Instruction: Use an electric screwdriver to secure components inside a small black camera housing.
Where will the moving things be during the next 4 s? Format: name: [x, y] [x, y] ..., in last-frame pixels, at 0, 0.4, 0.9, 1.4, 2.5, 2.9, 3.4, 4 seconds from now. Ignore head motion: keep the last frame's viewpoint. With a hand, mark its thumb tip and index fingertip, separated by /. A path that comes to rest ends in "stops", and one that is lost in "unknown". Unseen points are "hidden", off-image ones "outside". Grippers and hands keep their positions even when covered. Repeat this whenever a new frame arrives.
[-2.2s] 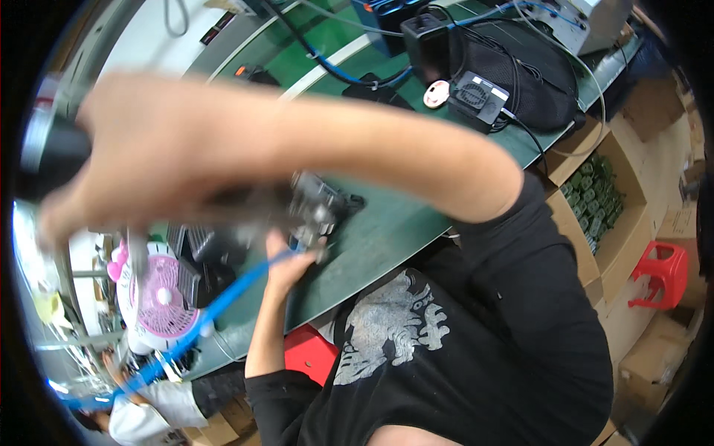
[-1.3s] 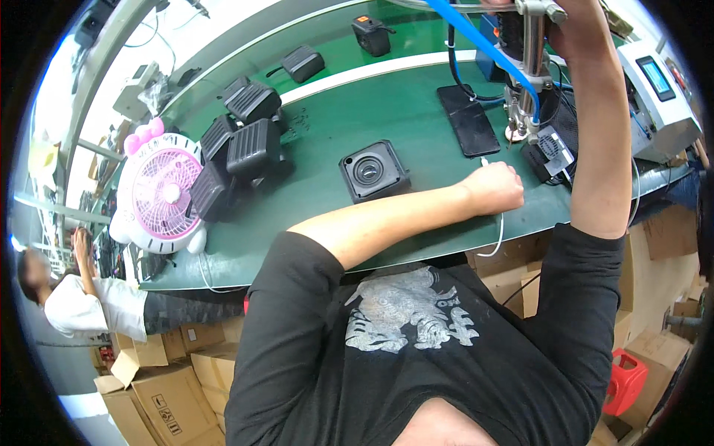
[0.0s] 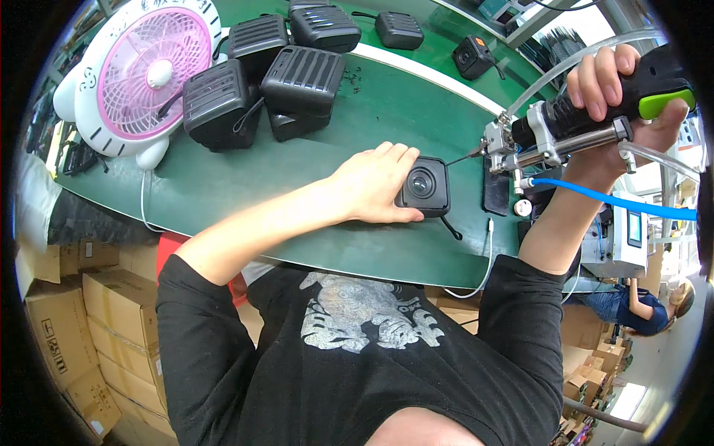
black electric screwdriver with green trigger: [586, 114] [581, 104] [587, 119] [585, 120] [578, 176] [574, 194] [559, 182] [564, 126]
small black housing with strap: [421, 187] [410, 184] [414, 180] [418, 173] [414, 179] [416, 178] [410, 177] [406, 177]
left hand: [413, 214]/[410, 152] [431, 175]/[439, 154] [443, 168]/[438, 159] [430, 220]/[424, 149] [416, 215]/[415, 156] [417, 215]/[416, 158] stops
right hand: [688, 153]/[627, 76] [682, 130]/[634, 66] [688, 154]/[642, 84] [686, 151]/[637, 85] unknown

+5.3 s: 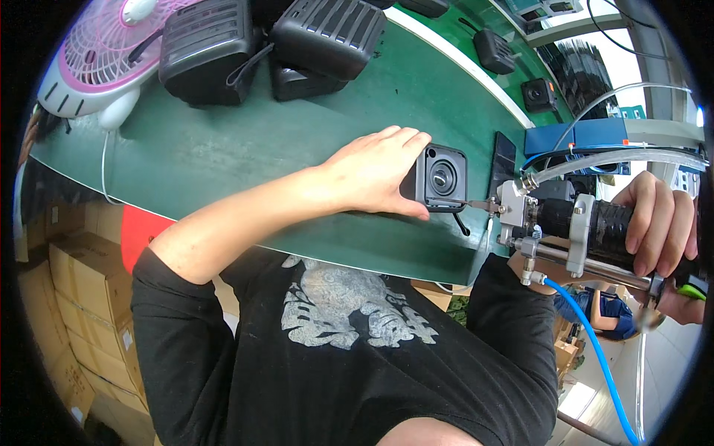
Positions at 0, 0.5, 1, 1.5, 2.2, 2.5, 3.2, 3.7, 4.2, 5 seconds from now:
black electric screwdriver with green trigger: [597, 229] [586, 227] [621, 236] [618, 196] [604, 207] [592, 197] [650, 159] [612, 90] [657, 115] [670, 151]
small black housing with strap: [494, 51] [494, 51] [494, 51] [494, 51] [494, 51] [494, 51] [494, 51] [494, 51] [494, 51] [523, 44]
left hand: [420, 212]/[425, 139] [417, 210]/[419, 135] [412, 204]/[416, 132] [414, 177]/[415, 167] [402, 194]/[423, 125] [405, 198]/[424, 130] [403, 186]/[432, 131] [416, 12]/outside [474, 4]/[501, 8] [511, 56]/[547, 63]

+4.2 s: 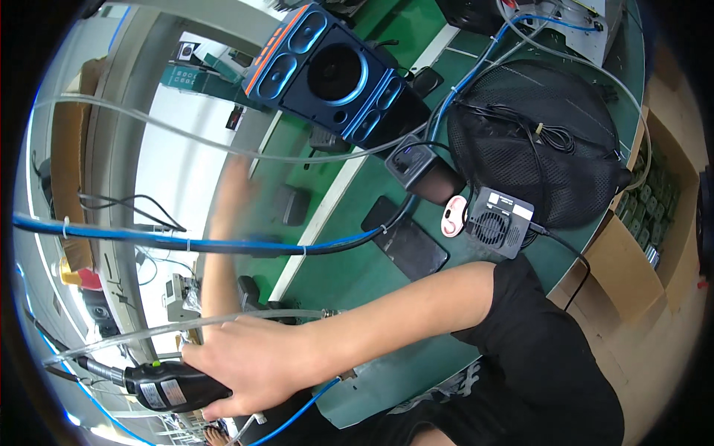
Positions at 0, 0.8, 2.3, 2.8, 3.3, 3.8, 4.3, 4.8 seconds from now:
black electric screwdriver with green trigger: [212, 379] [213, 390] [233, 382] [245, 372] [277, 413] [285, 418] [295, 410] [255, 403]
small black housing with strap: [328, 137] [280, 136] [365, 343] [365, 342] [364, 337] [364, 340] [364, 342] [353, 339]
left hand: [261, 184]/[255, 155] [295, 158]/[284, 111] [388, 358]/[337, 334] [387, 354]/[339, 334] [386, 350]/[338, 329] [388, 353]/[339, 331] [387, 355]/[339, 332] [376, 352]/[325, 324]
right hand: [217, 412]/[209, 361] [223, 423]/[207, 368] [170, 430]/[171, 392] [186, 408]/[201, 385] outside outside outside/[241, 437] outside

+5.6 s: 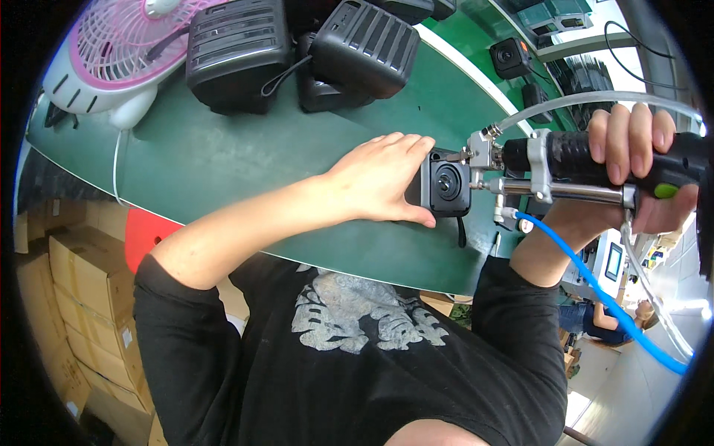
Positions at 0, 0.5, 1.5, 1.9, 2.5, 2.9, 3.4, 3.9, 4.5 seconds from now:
black electric screwdriver with green trigger: [586, 158] [612, 170] [650, 193] [649, 152] [653, 173] [616, 182] [674, 217] [655, 188] [653, 183]
small black housing with strap: [442, 183] [437, 178] [426, 173] [479, 124] [534, 72] stops
small black housing with strap: [537, 101] [537, 101] [537, 101] hidden hidden hidden hidden [576, 198] [412, 190]
left hand: [426, 222]/[427, 140] [422, 216]/[422, 136] [426, 209]/[451, 140] [491, 73]/[489, 44] [540, 60]/[555, 64] [552, 129]/[564, 126] [581, 84]/[589, 68] [492, 162]/[479, 76] [387, 229]/[390, 138]

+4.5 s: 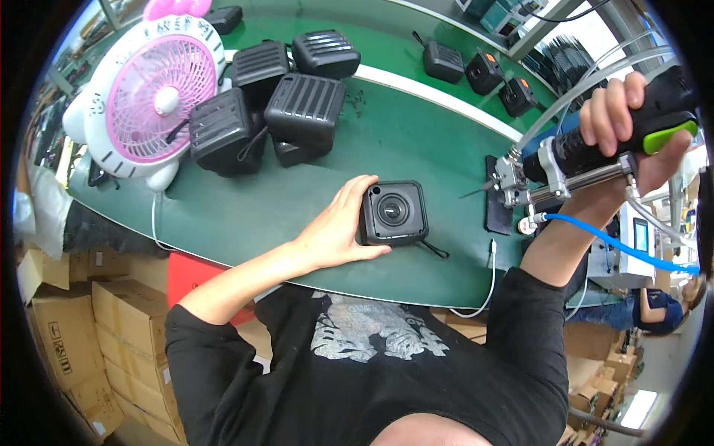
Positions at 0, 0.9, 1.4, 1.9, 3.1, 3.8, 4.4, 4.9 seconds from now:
black electric screwdriver with green trigger: [597, 136] [554, 136] [532, 135] [581, 221] [522, 140] [525, 146] [545, 203] [570, 187]
small black housing with strap: [393, 213] [404, 216] [409, 217] [407, 210] [410, 204] stops
left hand: [385, 251]/[373, 175] [407, 247]/[396, 181] [413, 249]/[401, 182] [406, 242]/[397, 174] [406, 240]/[392, 165] [412, 241]/[400, 168] [409, 240]/[397, 169] [402, 236]/[404, 167]
right hand: [691, 163]/[633, 100] [676, 186]/[630, 86] [669, 161]/[596, 85] unknown

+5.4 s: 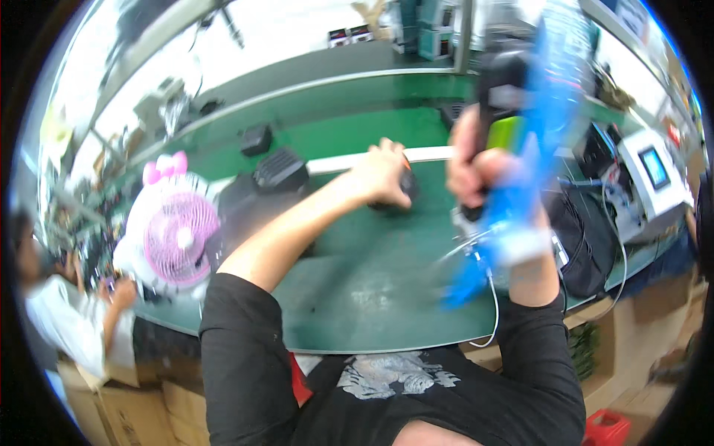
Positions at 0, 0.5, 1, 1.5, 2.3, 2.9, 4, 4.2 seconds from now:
black electric screwdriver with green trigger: [491, 139] [407, 170] [407, 155] [419, 171] [425, 141] [375, 179] [421, 242] [409, 255]
small black housing with strap: [398, 184] [403, 120] stops
small black housing with strap: [454, 115] [454, 115] [454, 112] [454, 107] [355, 279] [357, 280] [352, 280] [351, 279]
left hand: [399, 201]/[391, 159] [357, 105]/[366, 89] [456, 125]/[472, 120] [430, 126]/[455, 79] [362, 313]/[333, 258] [374, 307]/[354, 252] [367, 307]/[336, 250] [366, 308]/[335, 253]
right hand: [463, 160]/[451, 144] [418, 225]/[399, 181] [423, 217]/[397, 163] [428, 232]/[416, 175] [477, 61]/[415, 87] [403, 96]/[345, 97] [643, 171]/[305, 162] [537, 272]/[319, 184]

